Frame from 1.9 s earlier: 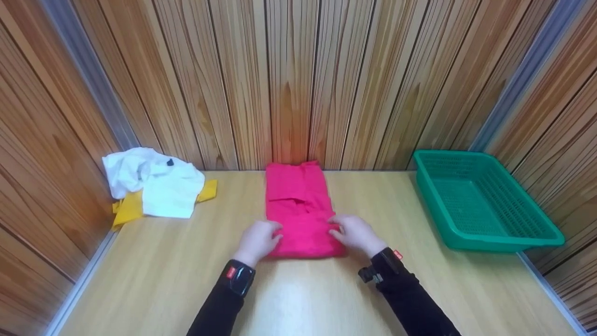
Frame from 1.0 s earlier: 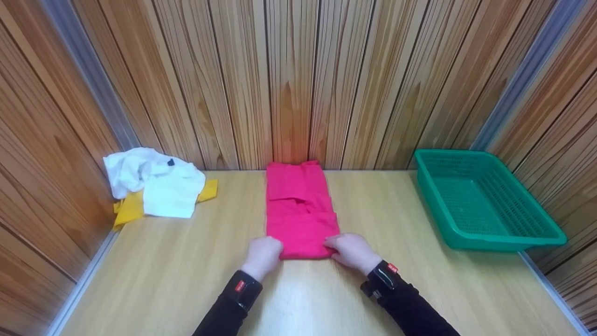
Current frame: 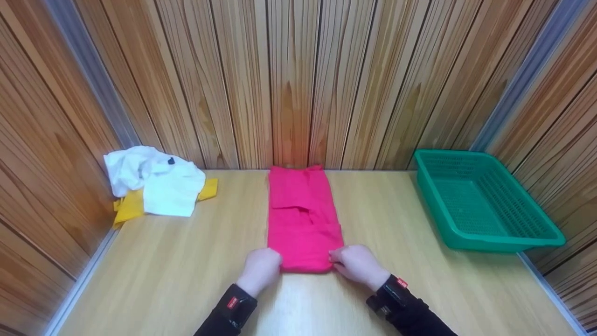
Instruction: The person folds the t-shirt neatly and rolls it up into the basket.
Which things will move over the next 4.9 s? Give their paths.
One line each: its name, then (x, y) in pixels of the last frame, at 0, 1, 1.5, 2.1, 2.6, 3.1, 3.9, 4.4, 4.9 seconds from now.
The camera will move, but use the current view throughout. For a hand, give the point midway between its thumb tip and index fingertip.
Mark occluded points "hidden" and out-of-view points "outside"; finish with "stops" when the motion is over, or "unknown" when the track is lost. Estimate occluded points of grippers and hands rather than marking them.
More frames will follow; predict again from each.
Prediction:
left hand: (277, 268) (280, 275) (282, 254) stops
right hand: (335, 263) (340, 268) (339, 251) (338, 244) (339, 245) (340, 245) (323, 249) stops

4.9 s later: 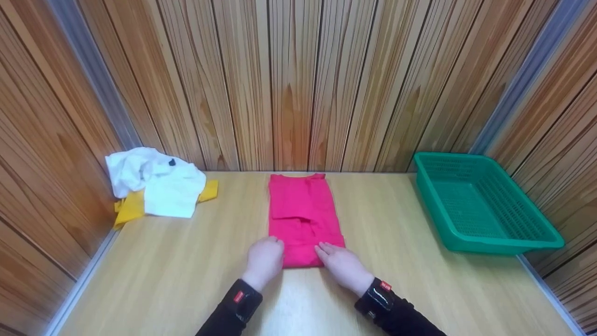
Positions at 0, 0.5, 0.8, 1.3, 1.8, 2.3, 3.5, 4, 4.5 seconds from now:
left hand: (284, 252) (285, 256) (283, 262) (281, 270) (283, 273) (286, 267) (284, 261) stops
right hand: (325, 253) (326, 253) (325, 253) (329, 262) (334, 268) (334, 265) (335, 254) (325, 257) (326, 263)

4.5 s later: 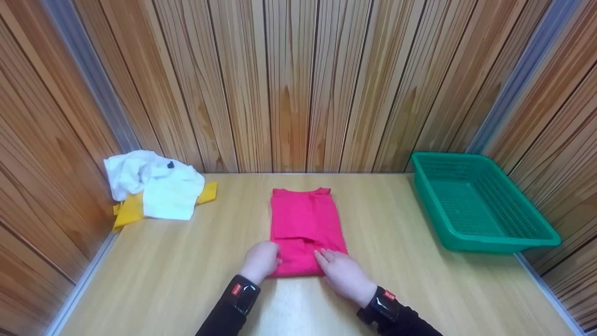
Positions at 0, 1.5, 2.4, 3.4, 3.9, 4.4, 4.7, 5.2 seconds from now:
right hand: (324, 263) (325, 261) (326, 264) (330, 263) (330, 256) (331, 254) (331, 253) (324, 251)

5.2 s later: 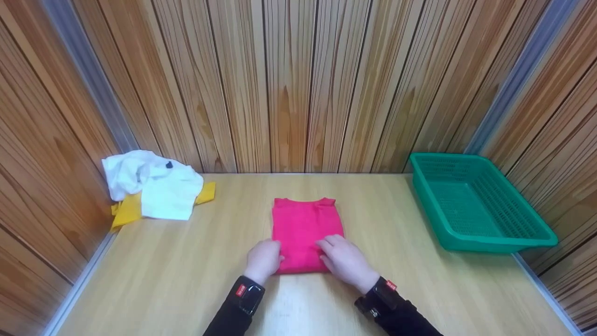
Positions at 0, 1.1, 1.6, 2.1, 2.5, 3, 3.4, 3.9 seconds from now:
left hand: (285, 258) (284, 257) (284, 264) (286, 263) (286, 263) (285, 266) (286, 270) (285, 278)
right hand: (323, 251) (327, 259) (326, 260) (327, 260) (328, 259) (331, 262) (332, 267) (334, 272)

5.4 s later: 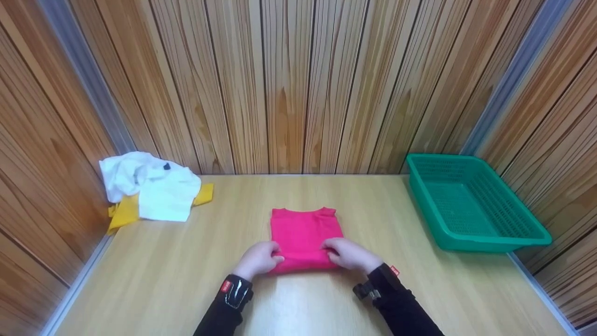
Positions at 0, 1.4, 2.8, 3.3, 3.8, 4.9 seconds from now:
left hand: (285, 260) (285, 258) (292, 255) (289, 266) (291, 279) (291, 265)
right hand: (329, 254) (321, 253) (324, 254) (325, 258) (328, 270) (327, 256)

